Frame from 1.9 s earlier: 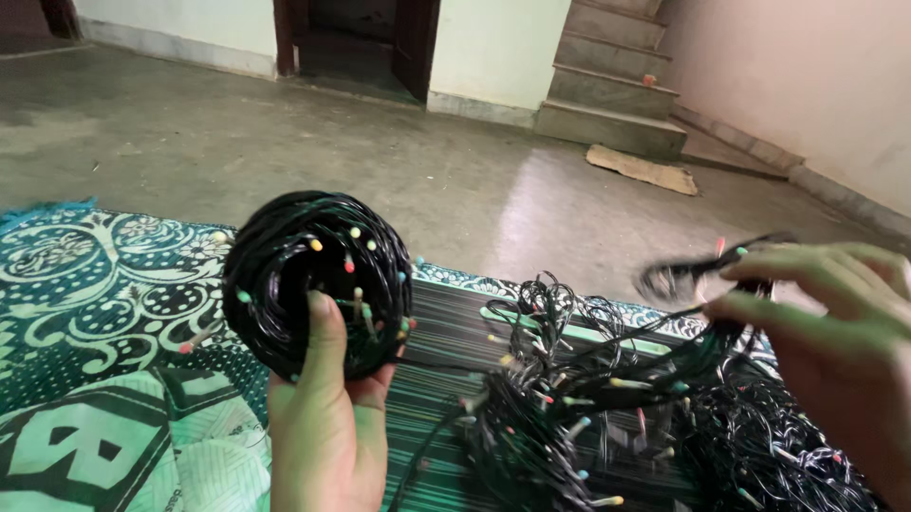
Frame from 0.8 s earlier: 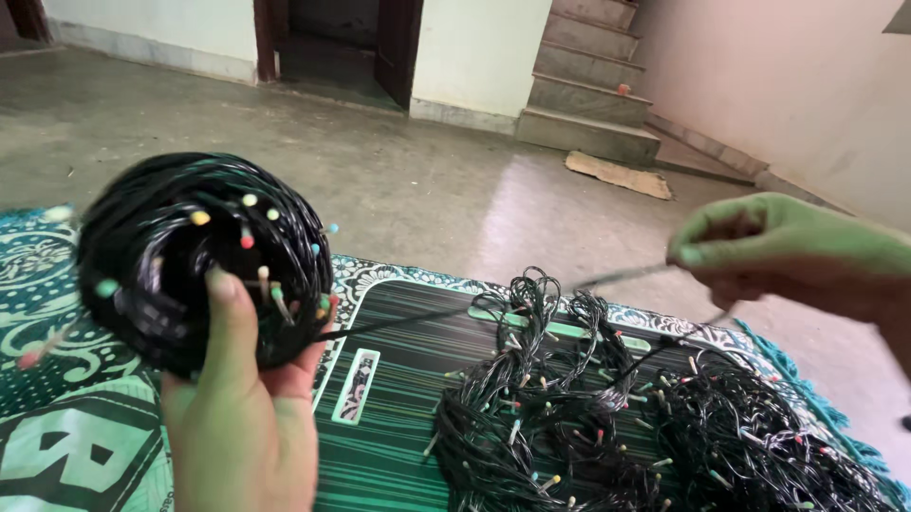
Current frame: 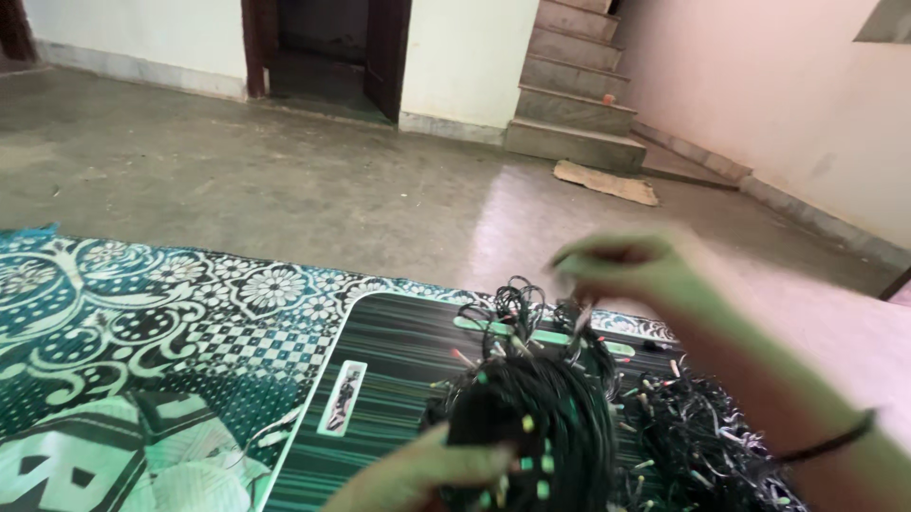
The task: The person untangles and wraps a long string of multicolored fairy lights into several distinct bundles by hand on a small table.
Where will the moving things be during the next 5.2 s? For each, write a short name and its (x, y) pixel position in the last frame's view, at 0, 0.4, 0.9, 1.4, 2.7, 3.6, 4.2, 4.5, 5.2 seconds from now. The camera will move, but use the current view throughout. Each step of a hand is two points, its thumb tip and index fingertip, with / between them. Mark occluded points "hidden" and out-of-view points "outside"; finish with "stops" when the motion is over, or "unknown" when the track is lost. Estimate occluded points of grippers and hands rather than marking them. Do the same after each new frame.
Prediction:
wound ball of black fairy lights: (530, 434) (472, 409) (490, 430) (422, 405) (446, 407) (348, 362) (343, 359) (387, 382) (409, 390)
loose tangled hank of fairy lights: (548, 334) (548, 334) (548, 334) (548, 334) (548, 334) (515, 381) (518, 413) (532, 355) (591, 353)
left hand: (494, 454)/(518, 410) (432, 398)/(472, 395) (477, 452)/(437, 324) (416, 383)/(418, 342) (415, 382)/(441, 369) (316, 373)/(354, 309) (322, 347)/(353, 311) (358, 422)/(404, 337) (386, 370)/(425, 343)
right hand: (578, 277)/(559, 267) (482, 384)/(469, 382) (523, 416)/(506, 352) (466, 436)/(450, 444) (456, 413)/(458, 365) (688, 296)/(685, 277) (683, 423)/(625, 394) (645, 290)/(634, 260) (695, 202)/(646, 223)

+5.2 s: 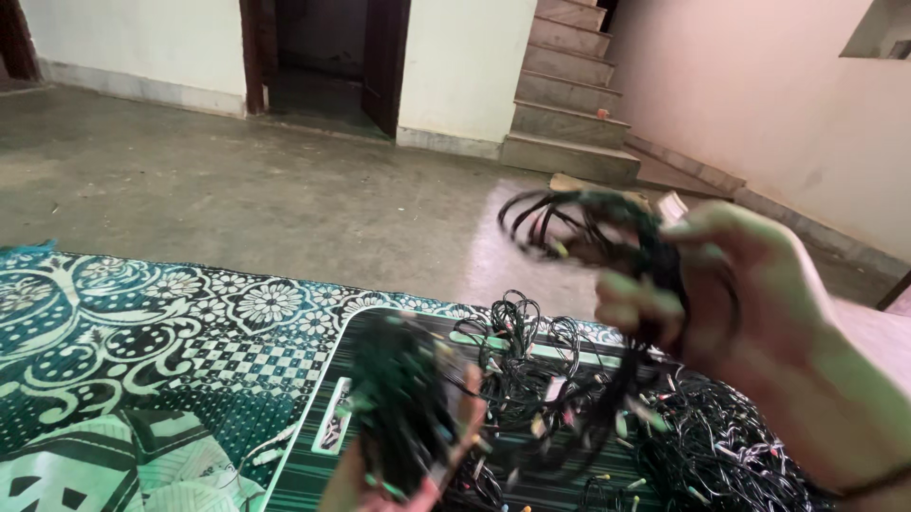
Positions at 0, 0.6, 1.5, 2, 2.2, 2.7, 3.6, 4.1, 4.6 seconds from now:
wound ball of black fairy lights: (404, 404) (325, 373) (315, 329) (439, 355) (512, 329) (505, 361) (590, 225) (521, 323) (543, 282)
loose tangled hank of fairy lights: (576, 370) (528, 425) (513, 464) outside outside stops
left hand: (381, 384)/(420, 357) (302, 368)/(329, 312) (267, 335)/(307, 304) (436, 335)/(438, 328) (488, 303)/(518, 330) (486, 326)/(557, 377) (618, 278)/(576, 219) (562, 335)/(551, 284) (548, 283)/(529, 231)
right hand: (681, 217)/(635, 237) (690, 501)/(654, 502) (490, 372)/(472, 368) (543, 385)/(529, 369) (550, 285)/(563, 271) (579, 366)/(505, 302) (618, 272)/(552, 239) (560, 352)/(547, 221) (591, 302)/(547, 236)

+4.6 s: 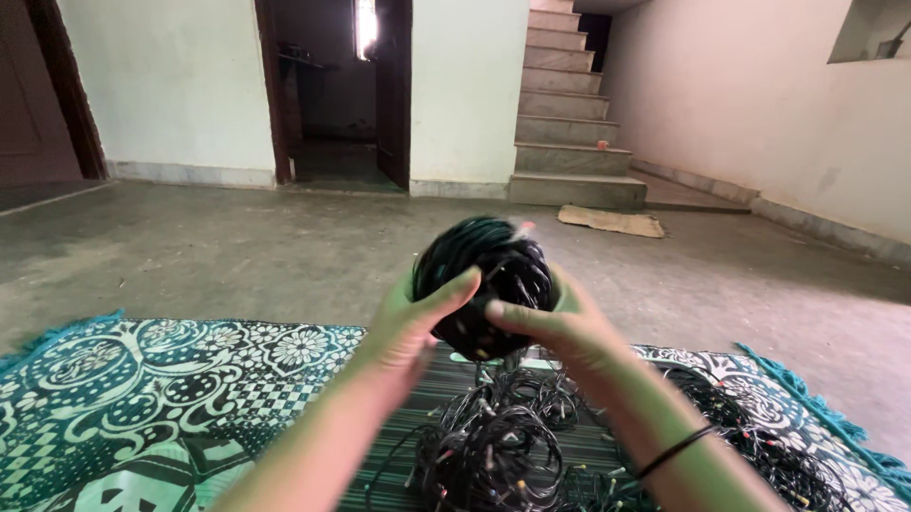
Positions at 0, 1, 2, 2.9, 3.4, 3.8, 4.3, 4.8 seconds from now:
wound ball of black fairy lights: (484, 287) (501, 213) (395, 170) (490, 280) (493, 240) (507, 272) (455, 327) (465, 411)
loose tangled hank of fairy lights: (491, 441) (491, 441) (505, 445) (497, 422) stops
left hand: (470, 283)/(479, 252) (480, 221)/(475, 183) (387, 136)/(391, 127) (487, 282)/(480, 248) (502, 251)/(494, 231) (468, 260)/(457, 242) (468, 310)/(462, 290) (482, 418)/(485, 371)
right hand: (506, 294)/(496, 254) (523, 263)/(506, 234) (531, 409)/(513, 401) (534, 327)/(507, 246) (537, 255)/(516, 208) (544, 246)/(530, 244) (514, 338)/(519, 313) (599, 197)/(591, 222)

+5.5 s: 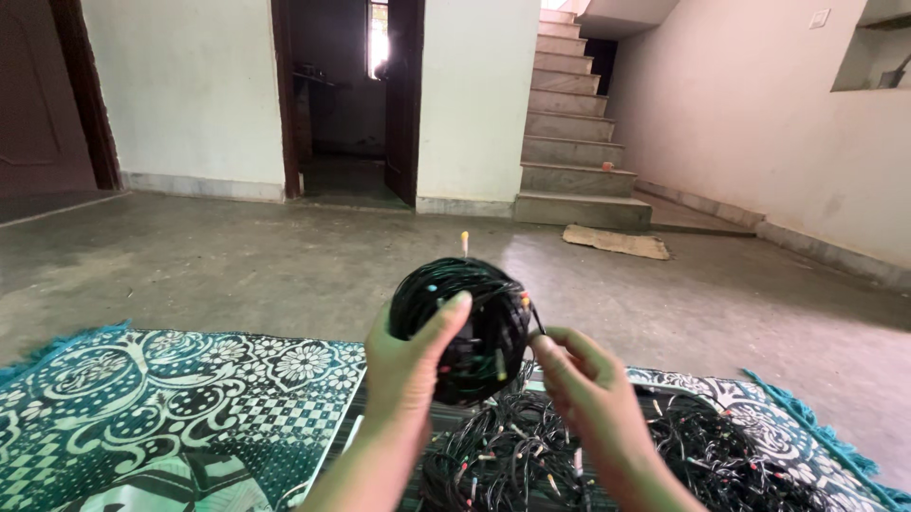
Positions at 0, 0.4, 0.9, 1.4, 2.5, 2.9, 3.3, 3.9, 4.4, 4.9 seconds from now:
wound ball of black fairy lights: (460, 329) (489, 321) (518, 336) (528, 319) (541, 339) (537, 294) (549, 327) (533, 419) (480, 383) (466, 332)
left hand: (461, 301)/(449, 286) (458, 307)/(458, 289) (505, 382)/(507, 337) (504, 335)/(524, 325) (548, 403)/(507, 256) (551, 322)/(533, 265) (544, 394)/(504, 245) (514, 418)/(513, 381) (488, 386)/(468, 329) (478, 363)/(447, 330)
right hand: (539, 341)/(528, 339) (489, 350)/(507, 309) (531, 375)/(515, 273) (559, 331)/(545, 295) (556, 373)/(537, 319) (549, 353)/(532, 300) (561, 380)/(551, 313) (578, 364)/(568, 369) (516, 404)/(513, 402) (484, 411)/(501, 370)

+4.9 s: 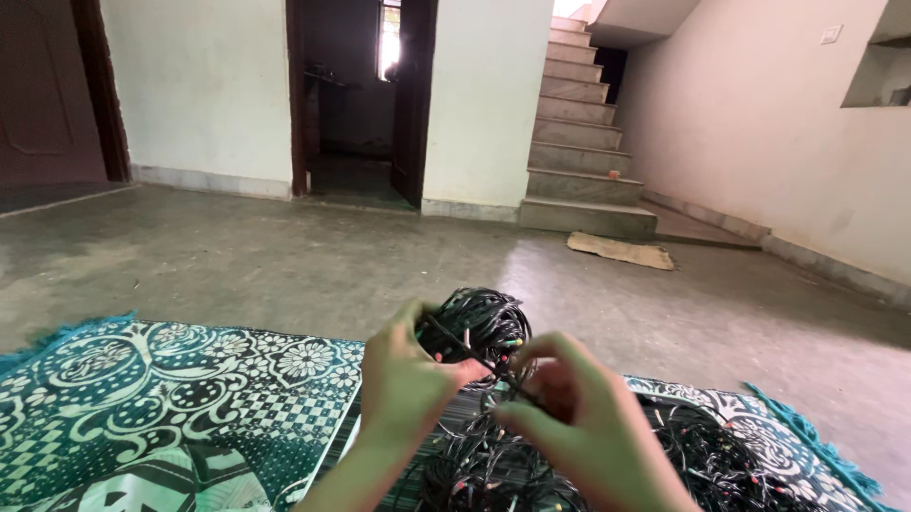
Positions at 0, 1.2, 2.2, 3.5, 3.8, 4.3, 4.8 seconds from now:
wound ball of black fairy lights: (474, 334) (465, 363) (469, 356) (496, 449) (502, 448) (451, 417) (509, 479)
left hand: (485, 366)/(455, 332) (470, 359)/(468, 348) (448, 365)/(465, 332) (484, 435)/(493, 417) (507, 438)/(511, 421) (453, 393)/(458, 388) (478, 451)/(495, 441)
right hand: (491, 415)/(509, 374) (573, 420)/(565, 435) (586, 367)/(593, 391) (603, 313)/(586, 335) (599, 322)/(582, 341) (578, 348)/(565, 358) (608, 286)/(584, 296)

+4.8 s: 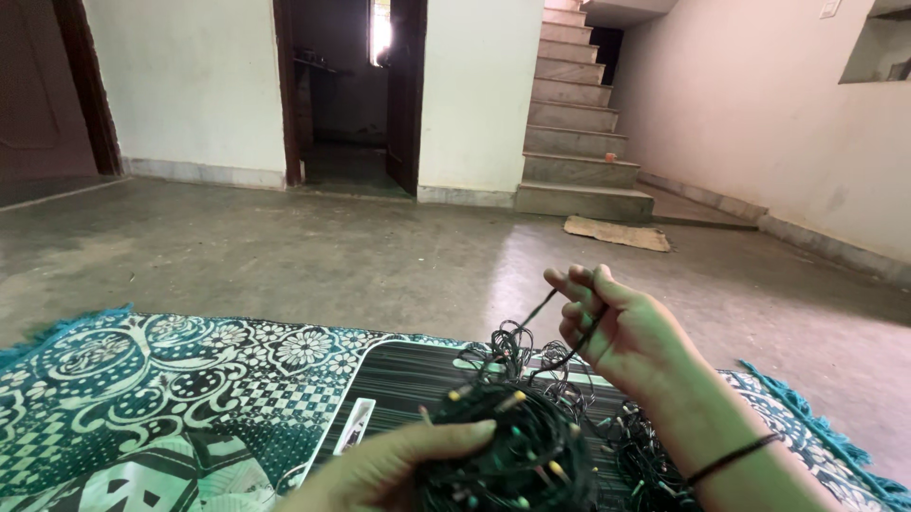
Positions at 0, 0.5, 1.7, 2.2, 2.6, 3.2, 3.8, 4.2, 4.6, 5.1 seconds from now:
wound ball of black fairy lights: (505, 455) (556, 472) (475, 434) (464, 436) (478, 435) (539, 439) (539, 411) (513, 445) outside (499, 406)
left hand: (475, 428)/(492, 420) (511, 457)/(533, 452) (470, 445)/(475, 424) (441, 425)/(457, 417) (456, 454)/(460, 422) (509, 485)/(500, 388) (539, 407)/(536, 389) (525, 435)/(534, 415) outside (500, 391)/(505, 384)
right hand: (601, 266)/(577, 277) (584, 269)/(557, 279) (495, 454)/(497, 427) (469, 480)/(472, 462) (524, 448)/(541, 396) (544, 489)/(555, 399) (620, 497)/(598, 468) (704, 395)/(680, 412) (715, 400)/(694, 409) (669, 405)/(655, 410)

